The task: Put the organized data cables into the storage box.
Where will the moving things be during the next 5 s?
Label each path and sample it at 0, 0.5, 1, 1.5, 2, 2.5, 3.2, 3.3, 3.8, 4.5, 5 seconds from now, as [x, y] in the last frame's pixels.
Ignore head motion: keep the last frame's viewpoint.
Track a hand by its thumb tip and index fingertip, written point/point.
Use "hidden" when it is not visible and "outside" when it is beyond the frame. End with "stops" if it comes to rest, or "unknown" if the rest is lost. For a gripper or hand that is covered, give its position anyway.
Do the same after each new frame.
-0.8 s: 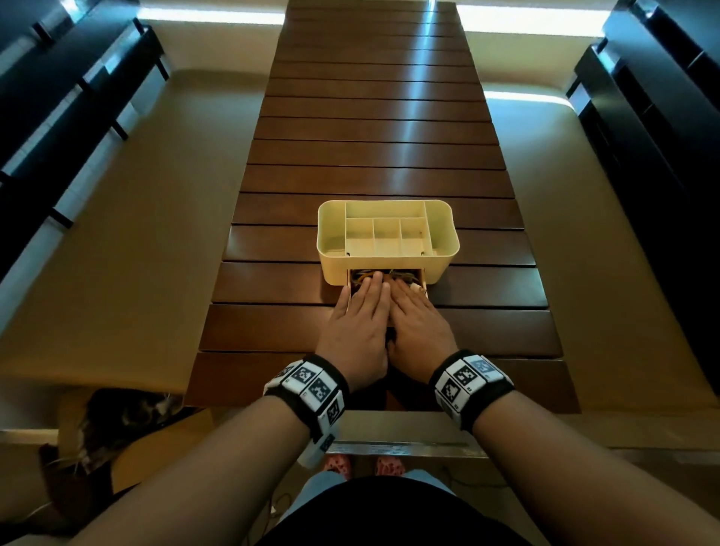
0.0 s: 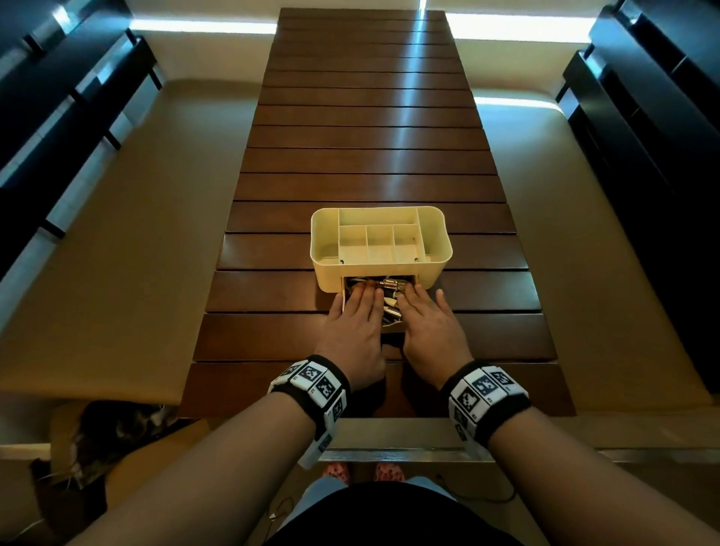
yellow plastic storage box: [380, 247] [380, 247] [380, 247] [380, 247] [380, 247] [380, 247] [380, 247] [380, 247] [369, 245] [374, 257] [373, 262]
left hand: [387, 346]/[381, 286] [402, 341]/[398, 282] [405, 344]/[398, 287] [385, 344]/[390, 287] [366, 331]/[373, 288] [381, 330]/[371, 285] [390, 342]/[376, 291] [389, 343]/[376, 291] [392, 347]/[378, 290] [382, 336]/[380, 287] [373, 337]/[379, 297]
right hand: [408, 322]/[398, 288] [412, 318]/[394, 291] [407, 321]/[401, 314] [392, 331]/[384, 283] [382, 320]/[378, 284] [385, 306]/[378, 289] [385, 307]/[379, 302] [385, 308]/[378, 304] [407, 272]/[402, 266] [405, 287]/[412, 289] [393, 297]/[412, 290]

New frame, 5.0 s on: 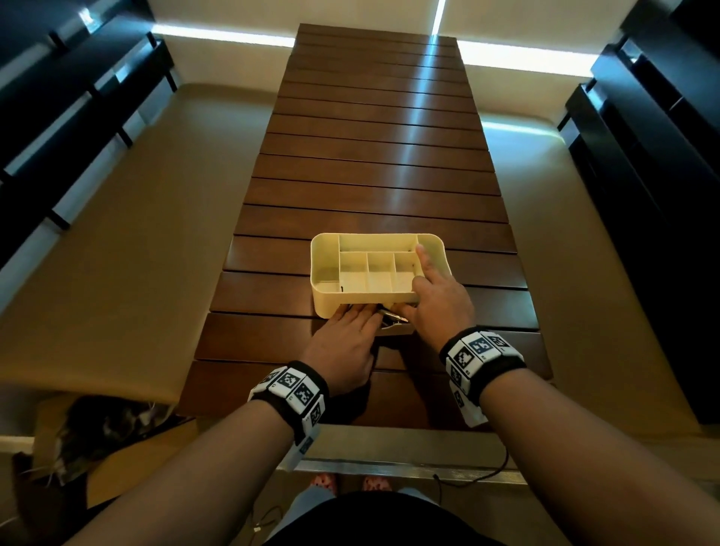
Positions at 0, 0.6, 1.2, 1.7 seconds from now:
left hand: [375, 346]/[383, 307] [377, 310]/[358, 250] [377, 320]/[362, 252] [374, 313]/[361, 252]
right hand: [396, 307]/[416, 302] [398, 307]/[411, 302] [391, 309]/[411, 298] [413, 308]/[422, 269]

